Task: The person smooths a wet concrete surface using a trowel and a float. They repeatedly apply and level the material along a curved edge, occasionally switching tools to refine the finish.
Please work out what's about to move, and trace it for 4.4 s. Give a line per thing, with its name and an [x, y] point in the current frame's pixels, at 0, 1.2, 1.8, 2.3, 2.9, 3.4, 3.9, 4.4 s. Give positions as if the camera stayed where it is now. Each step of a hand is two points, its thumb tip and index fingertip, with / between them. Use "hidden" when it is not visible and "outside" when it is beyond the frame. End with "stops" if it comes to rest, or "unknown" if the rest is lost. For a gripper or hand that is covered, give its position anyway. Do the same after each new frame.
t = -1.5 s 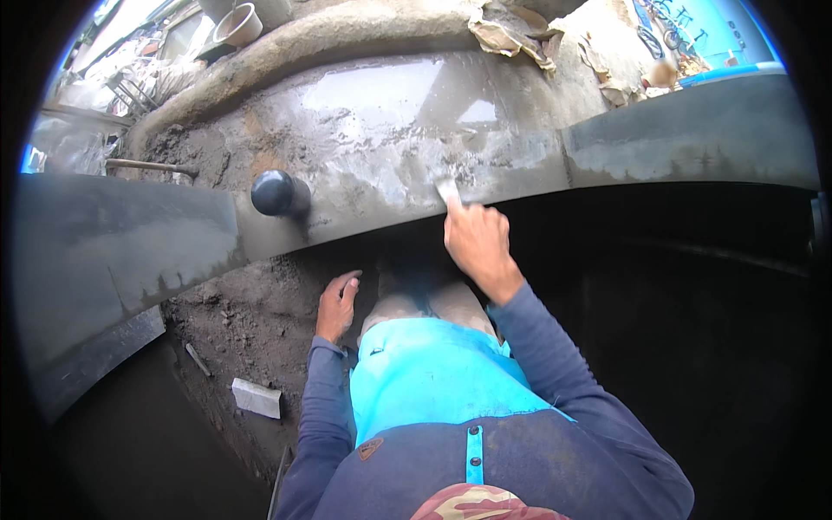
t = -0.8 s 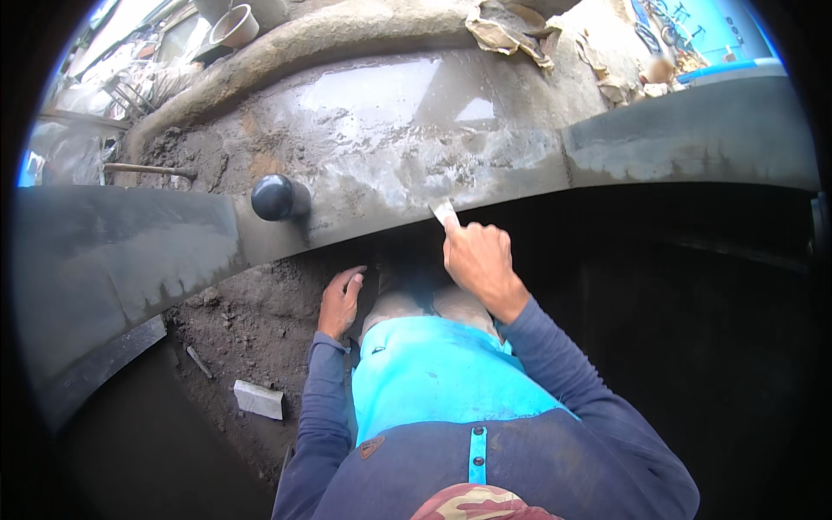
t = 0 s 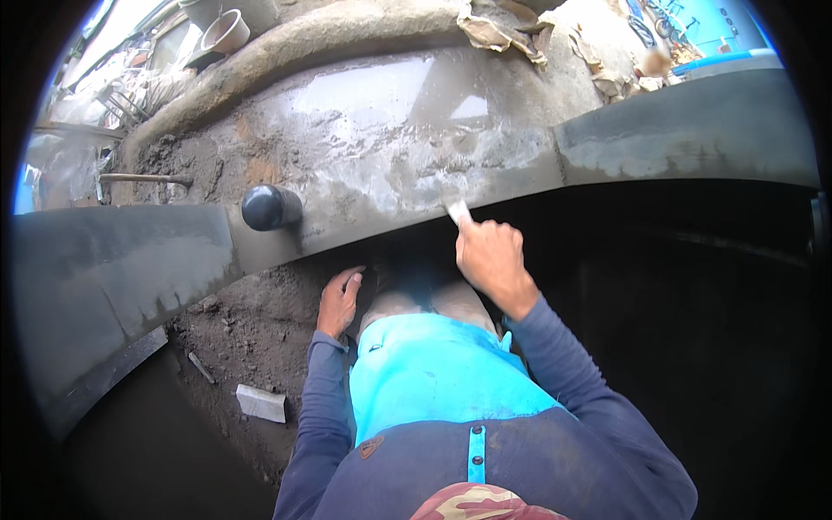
small metal putty knife: [460, 214] [469, 193] [445, 193] [499, 172] [480, 180] [531, 165] [519, 183] [539, 163]
left hand: [356, 275]/[358, 268] [360, 274]/[362, 268] [358, 280]/[361, 273] [357, 284]/[360, 278] [368, 282]/[370, 276] [364, 273]/[365, 268] [374, 269]/[375, 265] [378, 265]/[378, 263]
right hand: [465, 233]/[467, 215] [473, 210]/[475, 205] [450, 209]/[450, 203] [508, 191]/[504, 179] [485, 200]/[487, 188] [527, 186]/[529, 175] [528, 193]/[527, 186] [545, 180]/[546, 180]

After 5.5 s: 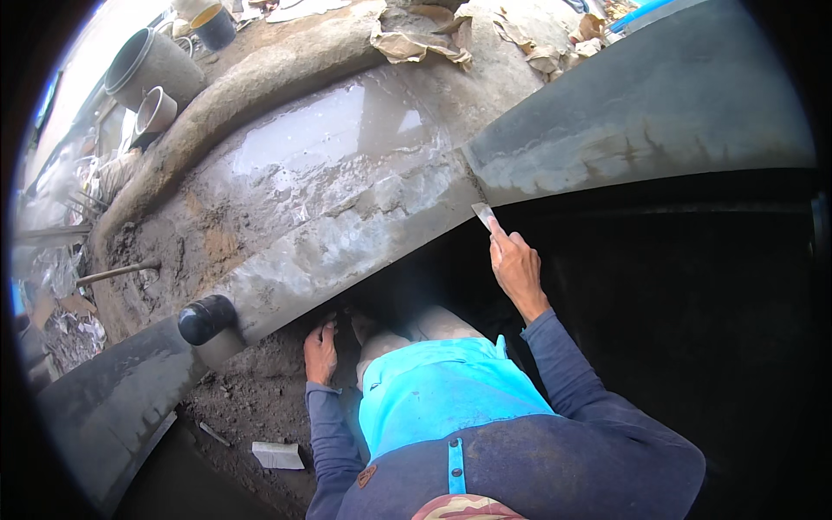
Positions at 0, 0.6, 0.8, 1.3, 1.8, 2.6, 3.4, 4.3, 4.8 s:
small metal putty knife: [486, 216] [456, 149] [462, 189] [472, 200] [469, 213] [466, 164] [430, 158] [442, 194] [394, 197]
left hand: [329, 323]/[331, 316] [331, 319]/[333, 314] [329, 325]/[330, 320] [321, 321]/[323, 315] [324, 329]/[325, 324] [324, 342]/[326, 333] [333, 342]/[336, 332] [328, 349]/[330, 340] [323, 352]/[322, 342]
right hand: [495, 242]/[494, 221] [459, 176]/[461, 152] [470, 212]/[471, 188] [478, 222]/[477, 201] [480, 231]/[475, 212] [475, 189]/[473, 170] [448, 174]/[438, 158] [477, 203]/[449, 194] [419, 204]/[396, 195]

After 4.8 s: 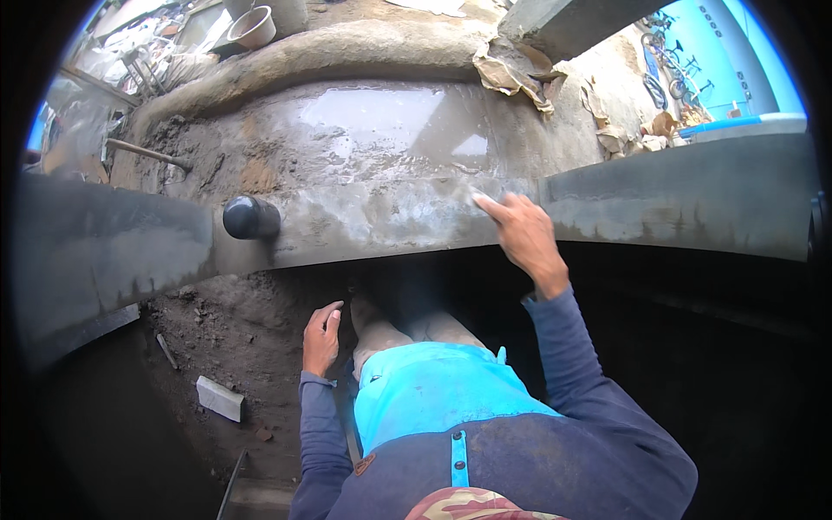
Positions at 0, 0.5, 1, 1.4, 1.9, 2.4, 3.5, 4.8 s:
small metal putty knife: [477, 198] [468, 206] [478, 195] [358, 192] [437, 207] [254, 173] [334, 231] [319, 250]
black round-topped bottle: [250, 218] [250, 218] [250, 218] [260, 216] [237, 279] [253, 352] [243, 364] [242, 361]
left hand: [337, 311]/[338, 303] [331, 316]/[333, 308] [293, 287]/[263, 277] [291, 226]/[243, 217] [275, 275]/[227, 268] [288, 346]/[243, 343] [276, 359]/[238, 357] [273, 357]/[236, 354]
right hand: [496, 213]/[479, 197] [500, 216]/[476, 204] [504, 207]/[486, 193] [393, 191]/[367, 190] [476, 219]/[448, 207] [279, 173]/[256, 171] [364, 245]/[336, 236] [350, 264]/[323, 253]

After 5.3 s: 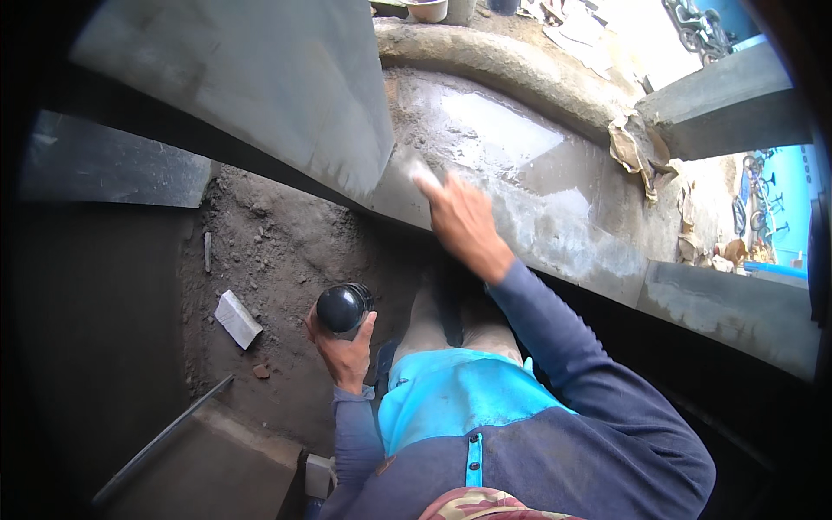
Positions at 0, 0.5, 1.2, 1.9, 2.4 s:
small metal putty knife: [421, 173] [430, 185] [438, 151] [435, 181] [419, 168]
black round-topped bottle: [343, 309] [350, 309] [355, 307] [356, 314] [357, 320]
right hand: [438, 196]/[419, 176] [451, 200]/[430, 187] [461, 172]/[443, 168] [444, 185]/[436, 181] [437, 173]/[419, 172]

